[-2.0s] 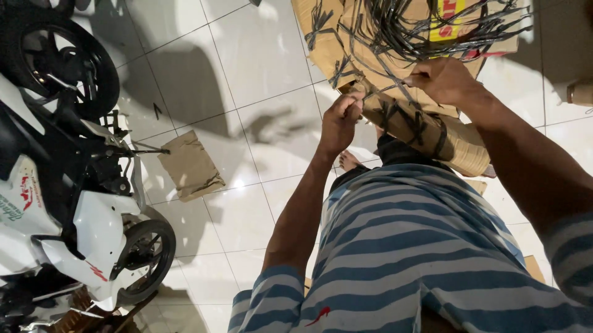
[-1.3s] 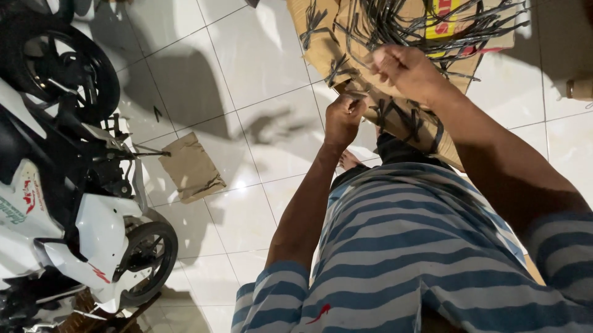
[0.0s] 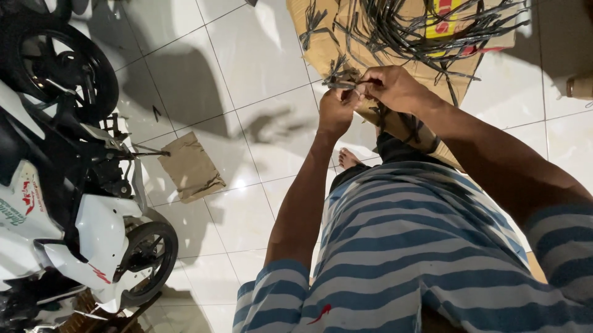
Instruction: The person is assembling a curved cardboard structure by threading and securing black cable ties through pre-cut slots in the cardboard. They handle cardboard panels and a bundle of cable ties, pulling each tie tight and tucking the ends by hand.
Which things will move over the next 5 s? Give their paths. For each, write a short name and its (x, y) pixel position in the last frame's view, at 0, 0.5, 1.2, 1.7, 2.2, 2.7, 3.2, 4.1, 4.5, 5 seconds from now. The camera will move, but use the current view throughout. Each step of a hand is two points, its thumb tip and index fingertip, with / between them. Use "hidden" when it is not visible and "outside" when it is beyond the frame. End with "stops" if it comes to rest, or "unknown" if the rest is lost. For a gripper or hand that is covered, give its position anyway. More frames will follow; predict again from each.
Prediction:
black plastic tie strip: (356, 85) (356, 86) (357, 89) (359, 93) (359, 95) (357, 94) (358, 94) (352, 96) (354, 94) (363, 97)
left hand: (357, 94)/(358, 94) (355, 89)/(354, 89) (360, 100)/(349, 79) (358, 102)/(350, 80) (351, 96)/(352, 92) (359, 95)/(352, 97) (355, 100)/(355, 102) (358, 104)/(352, 103) (356, 104)/(353, 106) (358, 116)/(357, 112)
right hand: (368, 86)/(365, 87) (365, 94)/(364, 90) (367, 91)/(364, 87) (364, 96)/(363, 92) (367, 92)/(367, 100) (360, 93)/(361, 96) (363, 93)/(363, 96) (363, 89)/(363, 83) (367, 83)/(364, 86) (376, 82)/(377, 84)

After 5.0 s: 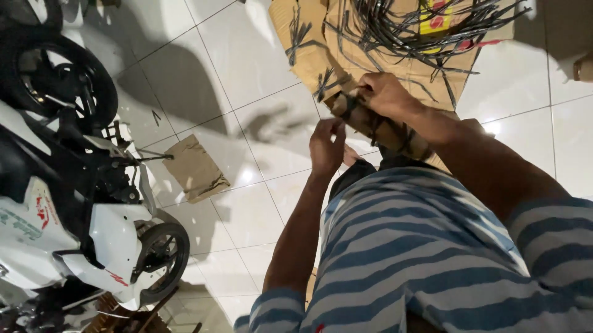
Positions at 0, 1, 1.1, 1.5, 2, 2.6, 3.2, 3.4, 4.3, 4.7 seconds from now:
black plastic tie strip: hidden (397, 23) (403, 21) outside (542, 51) (530, 108) (527, 145) (523, 161) (521, 144) (488, 128)
left hand: (343, 129)/(341, 126) (323, 166)/(322, 167) (318, 166)/(317, 166) (305, 172)/(305, 172) (243, 70)/(218, 55) (291, 47)/(250, 18) outside outside (438, 148)/(424, 150) (356, 107)/(350, 112)
right hand: (361, 92)/(361, 94) (390, 27)/(394, 30) (397, 20)/(403, 33) outside (582, 21)/(570, 23) (579, 92)/(575, 82) (571, 138)/(570, 132) (566, 158)/(567, 152) outside outside

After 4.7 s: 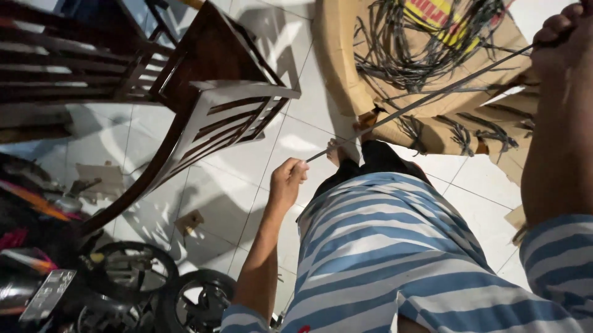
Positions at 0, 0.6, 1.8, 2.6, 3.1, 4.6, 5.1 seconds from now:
black plastic tie strip: (419, 102) (397, 112) (349, 86) (365, 107) (414, 119) (454, 94) (458, 77)
left hand: (303, 166)/(307, 170) (391, 110)/(387, 121) (294, 124)/(301, 122) (267, 155)/(276, 157) (391, 126)/(397, 141) (463, 95)/(453, 110) (461, 79)/(445, 102)
right hand: outside (417, 115)/(411, 96) (355, 93)/(351, 94) (410, 103)/(412, 115) (434, 123)/(436, 120) (459, 95)/(461, 66) (463, 99)/(464, 73)

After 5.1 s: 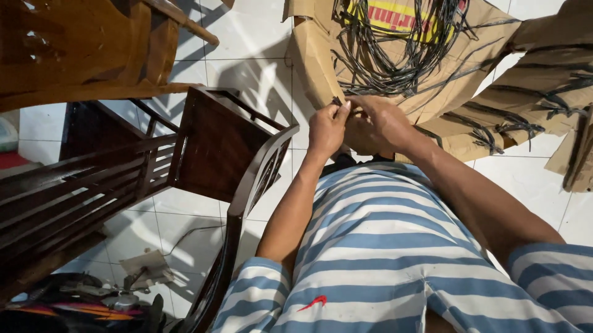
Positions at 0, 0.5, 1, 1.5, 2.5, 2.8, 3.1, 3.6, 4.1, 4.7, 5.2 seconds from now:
black plastic tie strip: (347, 105) (341, 111) (340, 125) (337, 114) (341, 116) (347, 109) (356, 106) (348, 114) (343, 100) (356, 104) (351, 92)
left hand: (347, 107)/(345, 125) (334, 100)/(333, 99) (347, 128)/(340, 128) (329, 122)/(336, 124) (334, 122)/(343, 138) (327, 127)/(332, 137) (337, 119)/(344, 116) (355, 111)/(354, 108) (364, 115)/(362, 115) (354, 105)/(352, 108) (355, 115)/(344, 89)
right hand: (355, 120)/(348, 102) (346, 126)/(353, 123) (345, 121)/(344, 116) (345, 117)/(344, 113) (349, 114)/(347, 111) (366, 95)/(371, 94) (379, 97)/(382, 94) (359, 115)/(360, 109) (355, 105)/(351, 102) (357, 111)/(360, 107) (357, 108)/(359, 101)

